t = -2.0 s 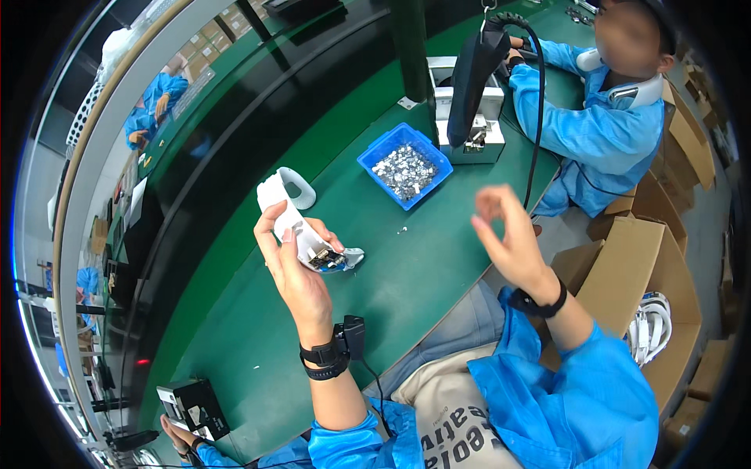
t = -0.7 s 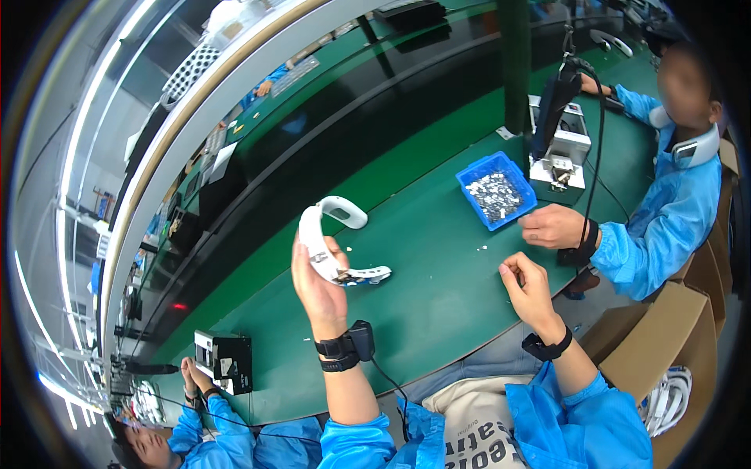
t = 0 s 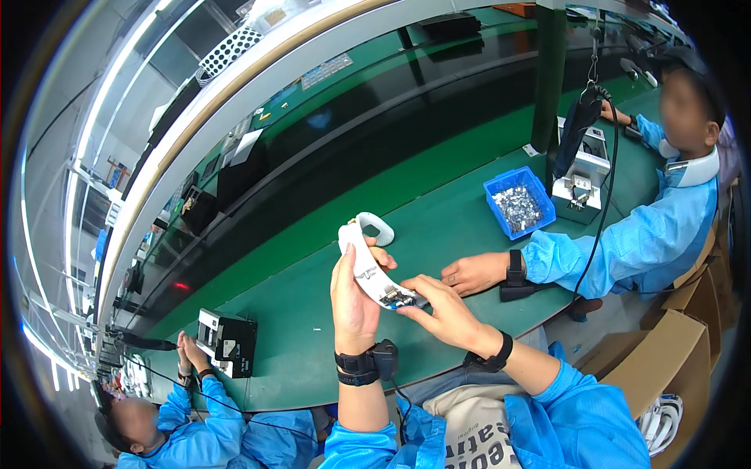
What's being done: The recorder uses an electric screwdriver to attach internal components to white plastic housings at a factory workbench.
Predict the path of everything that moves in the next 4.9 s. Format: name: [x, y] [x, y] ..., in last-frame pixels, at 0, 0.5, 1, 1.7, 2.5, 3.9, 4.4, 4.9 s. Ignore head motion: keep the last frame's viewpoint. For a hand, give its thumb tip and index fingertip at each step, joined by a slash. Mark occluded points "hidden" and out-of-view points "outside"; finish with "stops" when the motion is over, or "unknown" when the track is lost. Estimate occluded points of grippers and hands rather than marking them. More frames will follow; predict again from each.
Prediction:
black electric screwdriver: [576, 127] [576, 127] [576, 127] [576, 127] [576, 127] [576, 127] [576, 127] [641, 143]
curved white housing with circuit board: [356, 232] [346, 238] [330, 252] [299, 326] [296, 332] hidden hidden hidden
curved white shell with circuit board and blue battery: [388, 292] [371, 314] [385, 307] [385, 300] [347, 305] stops
curved white housing with circuit board: hidden hidden hidden hidden hidden hidden [488, 298] [432, 278]
curved white shell with circuit board and blue battery: hidden hidden hidden hidden hidden hidden [533, 350] [467, 349]
left hand: [347, 246]/[372, 241] [324, 264]/[348, 257] [305, 273]/[325, 267] [308, 341]/[323, 332] [330, 359]/[336, 352] [495, 330]/[503, 328] [489, 330]/[506, 289] [437, 297]/[459, 279]
right hand: [402, 311]/[403, 288] [394, 330]/[392, 312] [408, 325]/[406, 307] [398, 317]/[393, 294] [442, 353]/[432, 339] unknown

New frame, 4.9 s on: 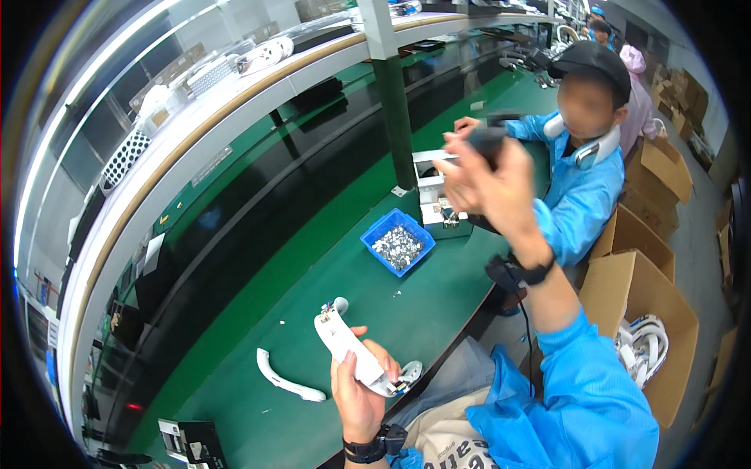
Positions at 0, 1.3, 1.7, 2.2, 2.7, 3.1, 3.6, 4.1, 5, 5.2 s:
black electric screwdriver: [485, 148] [476, 166] [461, 146] [498, 133] [483, 153] [450, 175] [473, 177] [435, 214] [335, 228] [333, 229]
curved white housing with circuit board: [337, 332] [314, 321] [314, 317] [312, 315] [338, 295] [358, 259] [340, 256] [323, 285] [309, 281] [307, 282]
curved white shell with circuit board and blue battery: [393, 381] [365, 369] [366, 366] [364, 363] [383, 343] [402, 311] [381, 313] [367, 329] [365, 322] [361, 321]
left hand: [346, 347]/[362, 326] [317, 333]/[336, 313] [315, 328]/[336, 309] [314, 326]/[334, 309] [378, 300]/[360, 290] [404, 261]/[386, 256] [370, 261]/[366, 258] [315, 286]/[342, 269] [315, 283]/[330, 262] [312, 286]/[329, 263]
right hand: [459, 147]/[459, 146] [518, 138]/[466, 134] [501, 112]/[459, 115] [513, 105]/[502, 105] [534, 100]/[493, 106] [500, 115]/[454, 128] [514, 129]/[468, 141] [453, 185]/[416, 184] [444, 182]/[293, 220] [430, 186]/[296, 226]

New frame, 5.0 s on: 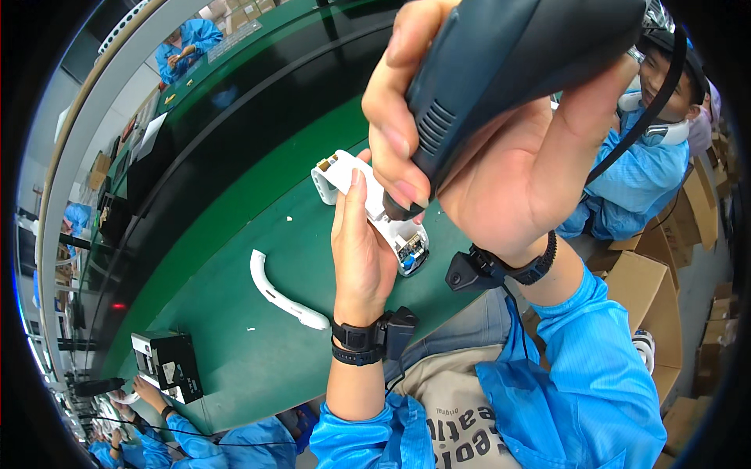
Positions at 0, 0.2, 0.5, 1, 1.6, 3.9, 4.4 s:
black electric screwdriver: [499, 73] [480, 76] [463, 83] [459, 87] [433, 89] hidden [508, 65]
left hand: [350, 177]/[374, 153] [346, 181]/[372, 154] [348, 179]/[373, 155] [344, 176]/[375, 168] [343, 182]/[367, 166] [358, 183]/[379, 169] [388, 187]/[379, 163]
right hand: [687, 105]/[417, 22] [665, 96]/[406, 44] [635, 67]/[381, 43] [631, 70]/[392, 53] [632, 64]/[369, 63] unknown

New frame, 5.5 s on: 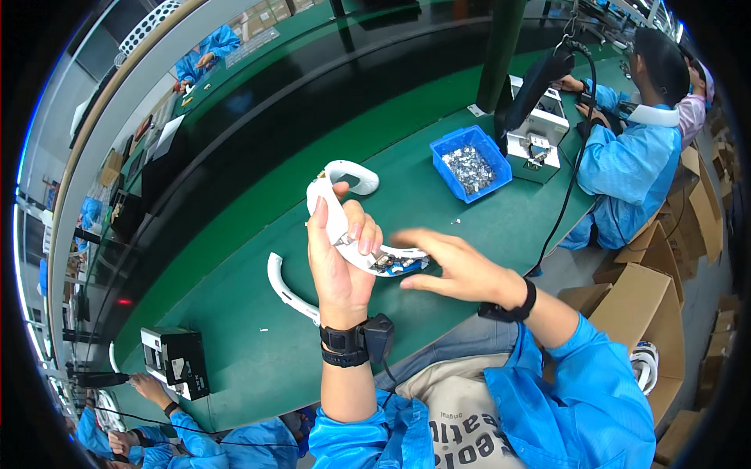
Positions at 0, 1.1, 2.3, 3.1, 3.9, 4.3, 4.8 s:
curved white housing with circuit board: [327, 193] [293, 227] [317, 269] [263, 341] [284, 335] [285, 330] [247, 311]
curved white shell with circuit board and blue battery: [385, 261] [450, 233] [426, 233] [325, 284] [292, 302] [286, 302] [283, 295]
left hand: [317, 200]/[351, 186] [340, 251]/[342, 242] [326, 288]/[359, 275] [265, 361]/[289, 334] [293, 358]/[313, 337] [296, 354]/[315, 334] [298, 357]/[326, 369]
right hand: [410, 287]/[407, 237] [449, 243]/[464, 220] [444, 249]/[439, 238] [348, 316]/[332, 288] [317, 333]/[300, 306] [308, 330]/[293, 305] [307, 327]/[293, 301]

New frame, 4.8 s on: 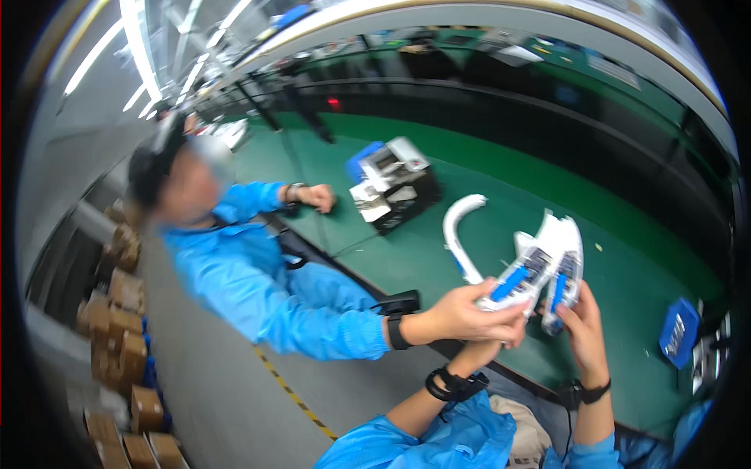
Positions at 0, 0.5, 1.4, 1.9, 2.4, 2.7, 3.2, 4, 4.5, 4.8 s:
curved white shell with circuit board and blue battery: [524, 270] [524, 270] [542, 258] [546, 258] [555, 267] [564, 268] [562, 274] [552, 288] stops
curved white housing with circuit board: [522, 244] [516, 245] [506, 246] [509, 247] [510, 283] [513, 284] [508, 284] [513, 284] stops
curved white shell with circuit board and blue battery: [566, 270] [549, 266] [557, 257] [559, 257] [568, 264] [553, 263] [551, 269] [540, 288] stops
left hand: [517, 312]/[512, 338] [504, 321]/[514, 311] [487, 309]/[501, 298] [493, 305]/[507, 302] [498, 310]/[513, 312] [501, 310]/[518, 310] [495, 305]/[514, 307] [501, 311]/[516, 306] [504, 317]/[517, 312] [508, 317]/[518, 310]
right hand: [558, 305]/[560, 279] [539, 317]/[543, 273] [536, 289]/[525, 262] [536, 287]/[532, 259] [548, 292]/[545, 263] [557, 292]/[553, 266] [555, 295]/[552, 273] [548, 304]/[547, 286] stops

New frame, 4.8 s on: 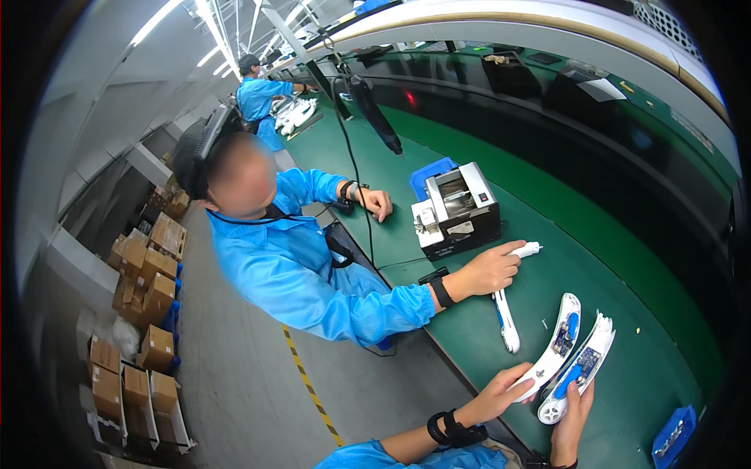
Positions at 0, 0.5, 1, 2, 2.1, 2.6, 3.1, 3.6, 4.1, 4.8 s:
left hand: [533, 381]/[545, 376] [541, 377]/[551, 376] [539, 381]/[550, 378] [518, 385]/[530, 381] [518, 385]/[530, 381] [525, 382]/[538, 378] stops

